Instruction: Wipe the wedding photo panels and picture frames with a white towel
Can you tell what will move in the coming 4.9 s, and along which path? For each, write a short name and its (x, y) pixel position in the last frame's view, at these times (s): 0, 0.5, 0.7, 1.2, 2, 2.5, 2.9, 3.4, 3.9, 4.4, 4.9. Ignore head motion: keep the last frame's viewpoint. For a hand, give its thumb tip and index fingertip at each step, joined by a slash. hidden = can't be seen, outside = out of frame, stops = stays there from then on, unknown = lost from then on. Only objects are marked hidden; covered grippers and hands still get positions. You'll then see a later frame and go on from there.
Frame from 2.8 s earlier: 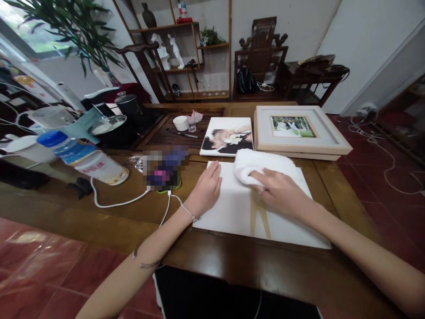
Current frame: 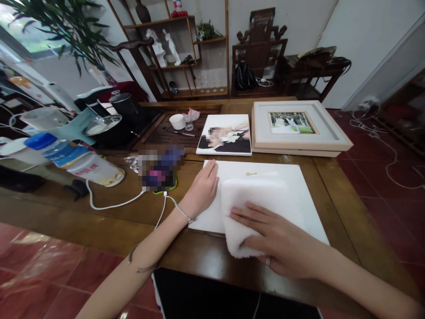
white fluffy towel: (258, 215) (264, 194) (246, 216) (279, 188) (272, 198) (269, 192) (256, 223) (250, 208) (258, 184) (243, 223) (251, 227)
right hand: (258, 248)/(245, 247) (267, 225)/(248, 219) (255, 250)/(243, 247) (267, 214)/(255, 206) (263, 225)/(254, 221) (263, 218)/(253, 214) (250, 252)/(248, 248) (249, 242)/(239, 235) (253, 214)/(242, 207) (244, 256)/(242, 249) (240, 258)/(243, 260)

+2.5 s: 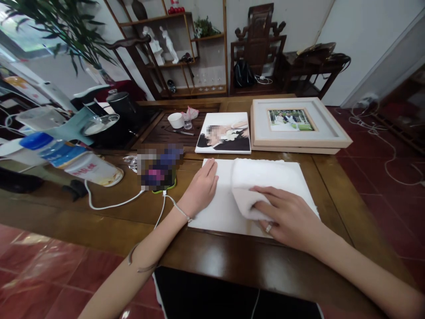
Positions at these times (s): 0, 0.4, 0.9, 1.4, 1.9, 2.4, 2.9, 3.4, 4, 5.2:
white fluffy towel: (269, 190) (256, 221) (250, 207) (258, 183) (243, 221) (251, 225) (262, 185) (279, 187) stops
right hand: (264, 216)/(253, 212) (251, 250)/(248, 246) (249, 240)/(240, 234) (253, 212)/(242, 205) (245, 254)/(242, 247) (240, 256)/(243, 258) (254, 209)/(248, 205) (257, 207)/(257, 203) (257, 209)/(255, 205) (258, 208)/(253, 200)

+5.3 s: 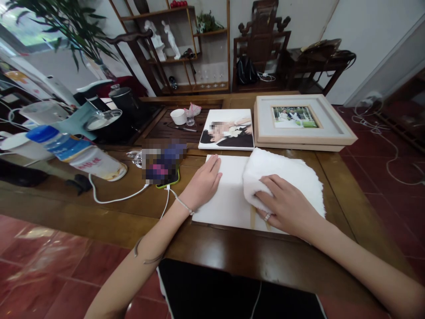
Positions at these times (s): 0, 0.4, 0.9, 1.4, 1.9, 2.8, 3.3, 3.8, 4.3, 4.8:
white fluffy towel: (282, 182) (282, 182) (282, 182) (282, 182) (282, 182) (282, 182) (266, 191) (256, 199) (294, 203) (318, 181)
right hand: (261, 204)/(256, 196) (261, 203)/(256, 196) (261, 204)/(256, 197) (262, 204)/(255, 197) (261, 203)/(256, 197) (260, 202)/(257, 198) (263, 208)/(252, 210) (256, 220)/(246, 222) (271, 211)/(263, 209) (285, 185)/(282, 185)

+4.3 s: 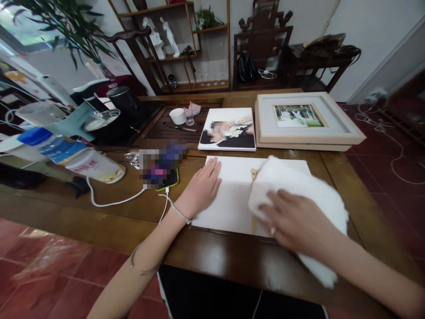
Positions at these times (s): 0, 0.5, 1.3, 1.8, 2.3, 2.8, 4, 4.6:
white fluffy towel: (299, 208) (323, 184) (263, 215) (285, 179) (264, 173) (257, 198) (256, 233) (253, 246)
right hand: (274, 216)/(265, 213) (289, 188)/(285, 187) (251, 245)/(250, 243) (273, 204)/(259, 198) (259, 203)/(240, 193) (252, 226)/(236, 216) (241, 276)/(232, 261) (244, 286)/(236, 276)

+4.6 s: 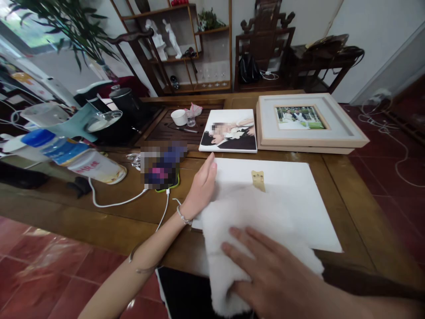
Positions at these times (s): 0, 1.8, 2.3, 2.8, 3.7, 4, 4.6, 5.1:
white fluffy towel: (254, 250) hidden (322, 171) (326, 241) (309, 188) (299, 222) (278, 227) (270, 183)
left hand: (216, 163)/(216, 153) (230, 183)/(226, 165) stops

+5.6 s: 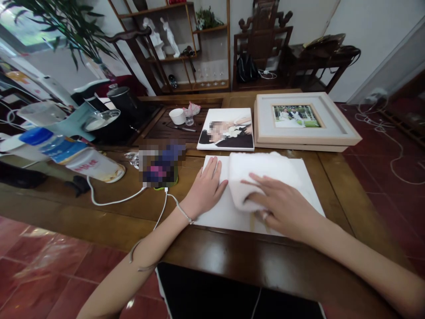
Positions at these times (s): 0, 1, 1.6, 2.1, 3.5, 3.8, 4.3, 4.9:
white fluffy towel: (263, 182) (263, 174) (261, 176) (262, 224) (241, 217) (259, 173) (264, 222) (280, 218)
left hand: (226, 181)/(223, 163) (225, 182)/(222, 164) (226, 181)/(222, 163) (220, 170)/(221, 161) (212, 162)/(216, 153) (217, 166)/(218, 156) (220, 169)/(218, 157) (222, 172)/(221, 160)
right hand: (264, 210)/(245, 203) (267, 197)/(251, 192) (262, 199)/(246, 192) (248, 259)/(236, 242) (245, 249)/(227, 242) (265, 196)/(247, 192) (264, 258)/(242, 247) (283, 248)/(257, 237)

